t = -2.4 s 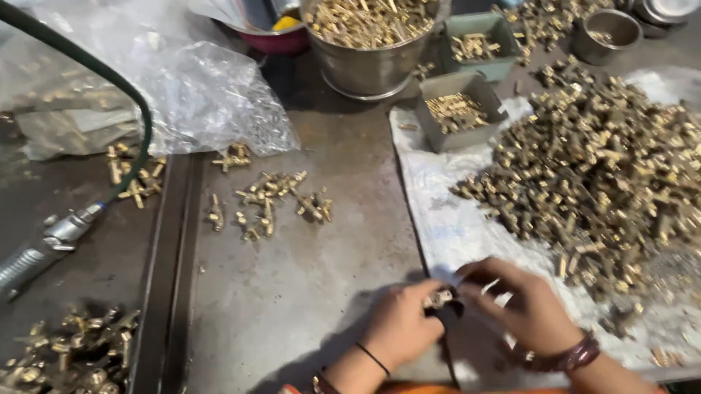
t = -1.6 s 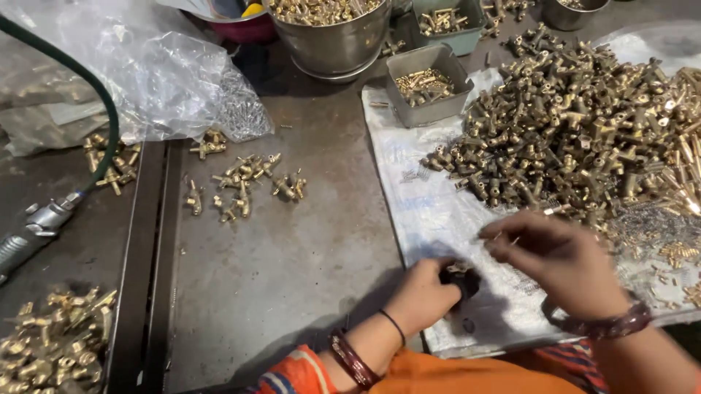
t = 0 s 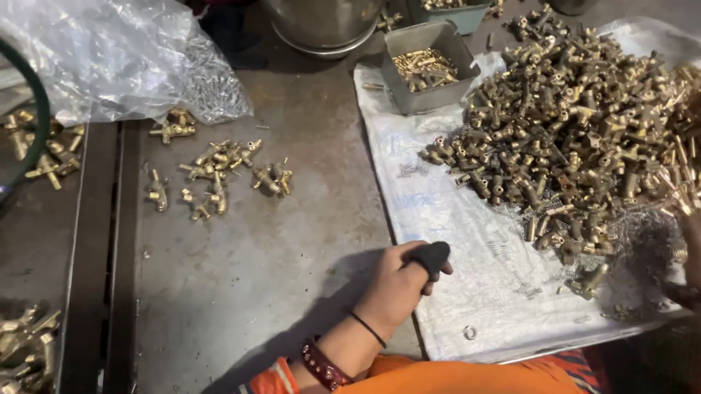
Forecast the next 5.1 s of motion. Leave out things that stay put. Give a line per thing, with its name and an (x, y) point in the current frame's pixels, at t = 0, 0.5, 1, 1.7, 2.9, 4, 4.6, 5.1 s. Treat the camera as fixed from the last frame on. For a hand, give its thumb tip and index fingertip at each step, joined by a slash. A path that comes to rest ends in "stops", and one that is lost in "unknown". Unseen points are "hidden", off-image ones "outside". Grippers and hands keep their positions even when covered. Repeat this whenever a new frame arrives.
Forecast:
large steel bowl of brass rods: (323, 16) (323, 16) (323, 16) outside (273, 71) (254, 19) (259, 33) (279, 9)
small steel bowl of tiny brass pins: hidden hidden hidden (318, 40) (318, 40) hidden hidden (616, 216)
brass valve body: hidden hidden (429, 275) hidden hidden (438, 199) stops
left hand: (442, 252)/(448, 274) (422, 231)/(421, 252) (459, 270)/(437, 261) outside (146, 9)/outside (319, 95)/(288, 32) (316, 101)/(294, 49) (254, 53)/(221, 2)

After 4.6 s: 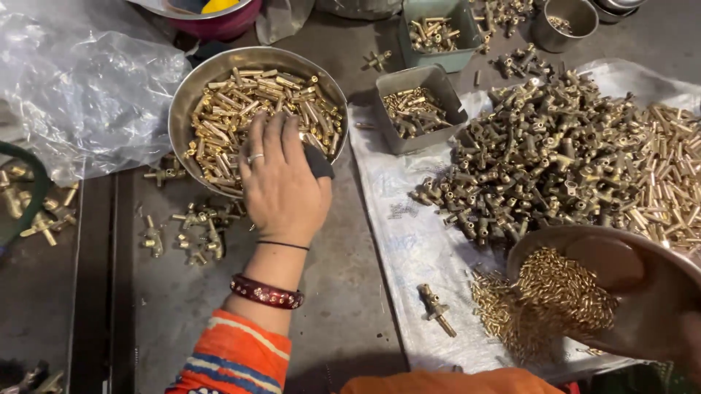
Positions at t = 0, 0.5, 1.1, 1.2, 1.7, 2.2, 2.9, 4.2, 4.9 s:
large steel bowl of brass rods: (259, 120) (280, 112) (271, 131) (270, 133) (280, 135) (294, 114) outside (299, 11) (299, 11)
small steel bowl of tiny brass pins: hidden (603, 262) (339, 27) (328, 35) (280, 4) (280, 4) hidden hidden hidden
brass valve body: (435, 309) (435, 309) hidden hidden hidden hidden hidden (437, 340) (399, 328)
left hand: (315, 167)/(293, 119) (252, 134)/(220, 90) (199, 168)/(177, 128) (194, 163)/(178, 119) (203, 166)/(195, 139) (190, 112)/(200, 94) outside (408, 325)/(433, 276) (387, 318)/(406, 298)

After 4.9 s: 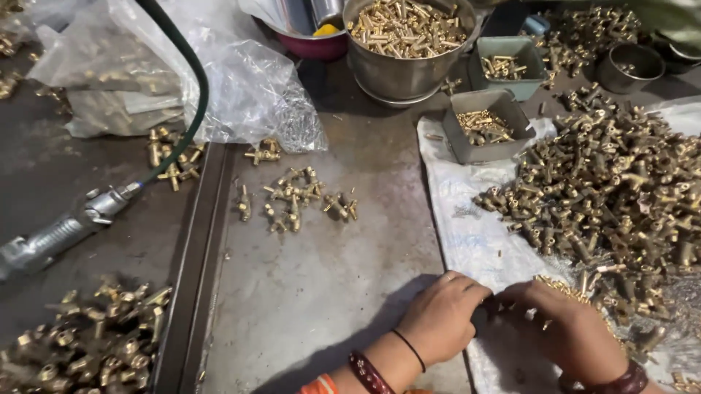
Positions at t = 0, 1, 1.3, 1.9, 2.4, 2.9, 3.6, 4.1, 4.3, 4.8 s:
brass valve body: (492, 305) (465, 289) (470, 290) (484, 312) (462, 314) (459, 303) (461, 319) (460, 315) (465, 336) hidden
brass valve body: hidden hidden hidden hidden hidden hidden hidden (588, 262) (590, 278) (472, 287)
left hand: (463, 317)/(483, 300) (477, 308)/(481, 296) (492, 306)/(492, 305) (497, 333)/(496, 320) (468, 282)/(479, 308) (459, 271)/(472, 303) (462, 281)/(473, 304) (463, 277)/(480, 303) (479, 309)/(488, 297) (477, 301)/(473, 286)
right hand: (512, 325)/(500, 297) (504, 292)/(500, 266) (516, 296)/(504, 283) (511, 302)/(505, 287) (525, 292)/(523, 279) (490, 309)/(480, 290) (474, 315)/(473, 303) (585, 267)/(597, 250) (567, 273)/(568, 248) (506, 282)/(502, 266)

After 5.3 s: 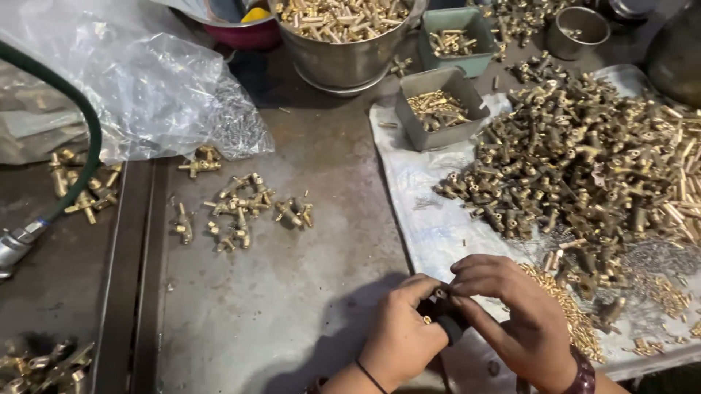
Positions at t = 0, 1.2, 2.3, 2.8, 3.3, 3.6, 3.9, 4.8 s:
brass valve body: (438, 298) (433, 289) (432, 281) (433, 306) (406, 298) (390, 284) (398, 283) (407, 302)
left hand: (455, 312)/(449, 291) (443, 302)/(445, 285) (428, 299)/(436, 272) (440, 299)/(448, 305) (409, 260)/(424, 282) (382, 239)/(403, 277) (387, 245)/(410, 278) (401, 259)/(412, 276)
right hand: (458, 300)/(461, 289) (553, 242)/(557, 230) (462, 266)/(450, 257) (460, 300)/(449, 256) (500, 283)/(495, 268) (515, 308)/(500, 288) (510, 305)/(496, 285) (421, 295)/(420, 277)

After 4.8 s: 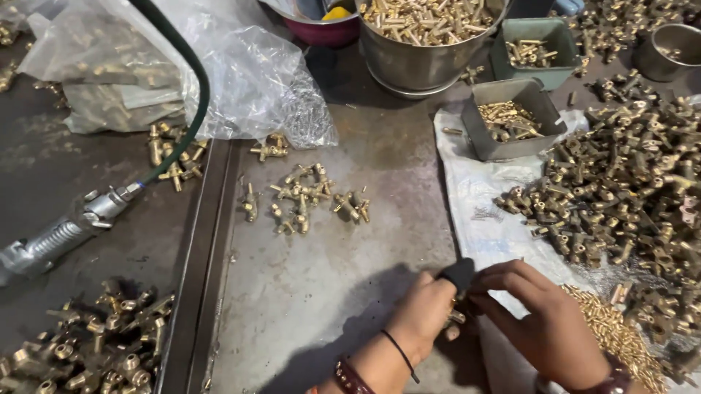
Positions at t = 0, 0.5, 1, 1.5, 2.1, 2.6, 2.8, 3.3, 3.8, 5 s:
brass valve body: hidden (549, 233) (458, 287) (387, 227) (424, 250) (479, 295) (493, 302) (465, 280) (463, 279) (469, 308)
left hand: (457, 265)/(466, 284) (463, 264)/(473, 289) (491, 290)/(480, 266) (407, 229)/(401, 211) (440, 254)/(435, 248) (482, 312)/(485, 291) (511, 319)/(501, 295) (485, 296)/(493, 285) (473, 291)/(482, 282) (485, 287)/(499, 302)
right hand: (477, 304)/(478, 285) (560, 243)/(565, 228) (537, 259)/(532, 243) (412, 388)/(383, 353) (507, 318)/(500, 281) (541, 283)/(532, 269) (530, 300)/(520, 280) (630, 286)/(639, 275) (625, 291)/(638, 280) (550, 236)/(542, 210)

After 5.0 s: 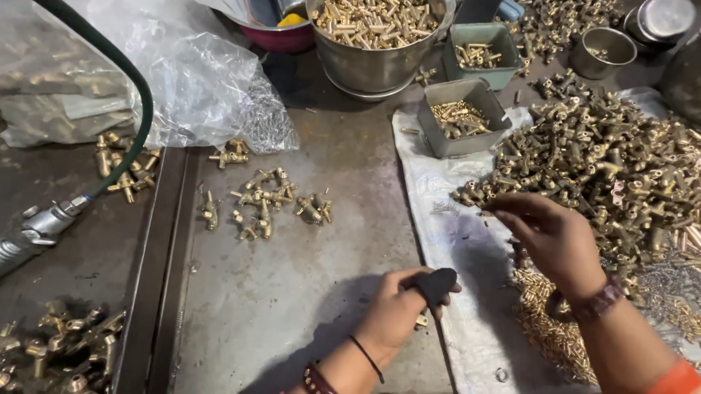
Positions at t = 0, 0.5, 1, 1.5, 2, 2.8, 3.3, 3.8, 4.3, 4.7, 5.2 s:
brass valve body: (429, 301) (416, 288) (418, 294) (422, 314) hidden hidden hidden hidden hidden hidden hidden
brass valve body: hidden hidden hidden (511, 216) (434, 276) (442, 290) (434, 281) (449, 306) (442, 312) (422, 287) (427, 296)
left hand: (444, 278)/(457, 292) (423, 257)/(428, 283) (414, 254)/(424, 273) (439, 280)/(442, 287) (455, 294)/(447, 283) (460, 302)/(455, 286) (445, 293)/(450, 285) (445, 324)/(463, 308) (456, 307)/(462, 316) (426, 259)/(439, 280) (420, 260)/(434, 271)
right hand: (501, 226)/(493, 201) (473, 250)/(472, 237) (432, 290)/(432, 277) (518, 217)/(529, 207) (476, 243)/(483, 237) (463, 291)/(462, 278) (562, 278)/(567, 267) (477, 287)/(468, 284) (471, 309)/(466, 291) (490, 273)/(490, 260) (447, 298)/(446, 279)

